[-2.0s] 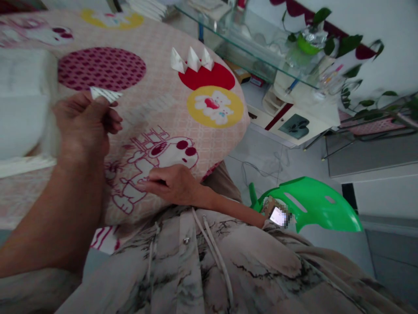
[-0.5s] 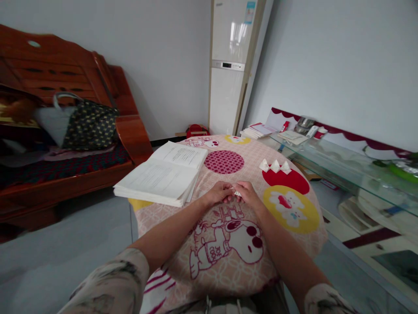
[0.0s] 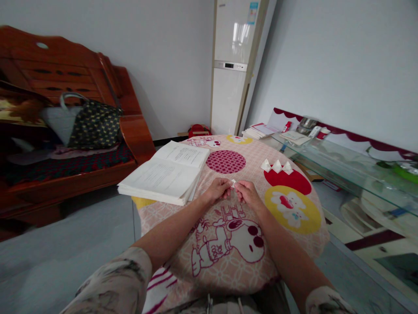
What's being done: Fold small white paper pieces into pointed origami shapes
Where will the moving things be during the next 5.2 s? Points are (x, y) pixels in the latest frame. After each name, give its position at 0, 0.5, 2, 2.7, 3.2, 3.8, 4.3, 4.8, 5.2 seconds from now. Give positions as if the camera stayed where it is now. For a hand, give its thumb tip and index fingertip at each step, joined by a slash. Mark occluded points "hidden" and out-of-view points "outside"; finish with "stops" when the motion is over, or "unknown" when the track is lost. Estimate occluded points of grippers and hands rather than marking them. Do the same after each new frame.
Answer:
left hand: (235, 182)/(232, 190) (231, 179)/(227, 188) (234, 187)/(230, 189) (233, 184)/(227, 189) (233, 184)/(227, 188) (228, 174)/(229, 182) (231, 178)/(228, 182) stops

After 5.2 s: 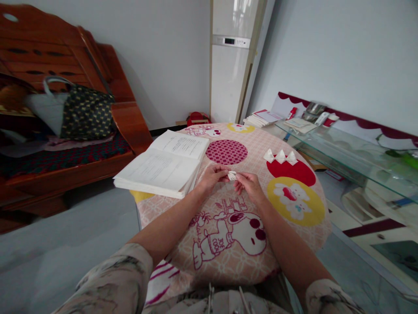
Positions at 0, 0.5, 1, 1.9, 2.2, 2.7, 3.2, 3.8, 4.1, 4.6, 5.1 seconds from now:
left hand: (231, 172)/(229, 171) (231, 172)/(230, 170) (232, 173)/(230, 170) (234, 174)/(232, 170) (235, 177)/(230, 170) (238, 180)/(236, 177) (232, 176)/(229, 175) (237, 181)/(228, 178) (233, 181)/(230, 181) (230, 180)/(234, 180) (227, 179)/(230, 180)

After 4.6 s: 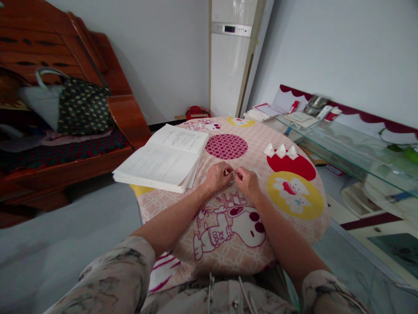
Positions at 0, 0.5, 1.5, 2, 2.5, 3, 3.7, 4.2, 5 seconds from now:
left hand: (230, 175)/(234, 174) (227, 173)/(229, 174) (221, 173)/(223, 174) (223, 174)/(227, 173) (229, 175)/(231, 176) (228, 175)/(230, 176) (225, 174)/(228, 173) (216, 175)/(219, 174) (222, 174)/(223, 169)
right hand: (236, 175)/(234, 177) (236, 176)/(233, 178) (237, 176)/(234, 178) (235, 176)/(234, 181) (235, 177)/(233, 181) (234, 176)/(231, 177) (241, 177)/(240, 180) (244, 177)/(243, 180) (241, 176)/(236, 172)

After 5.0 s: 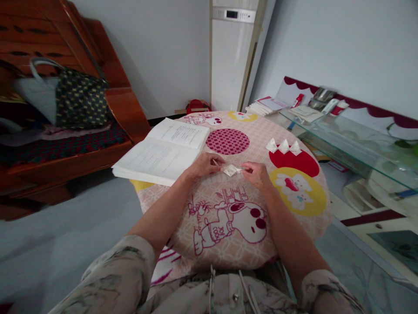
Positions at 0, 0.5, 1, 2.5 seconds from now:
left hand: (223, 170)/(224, 165) (231, 169)/(232, 169) (226, 172)/(230, 168) (224, 171)/(227, 172)

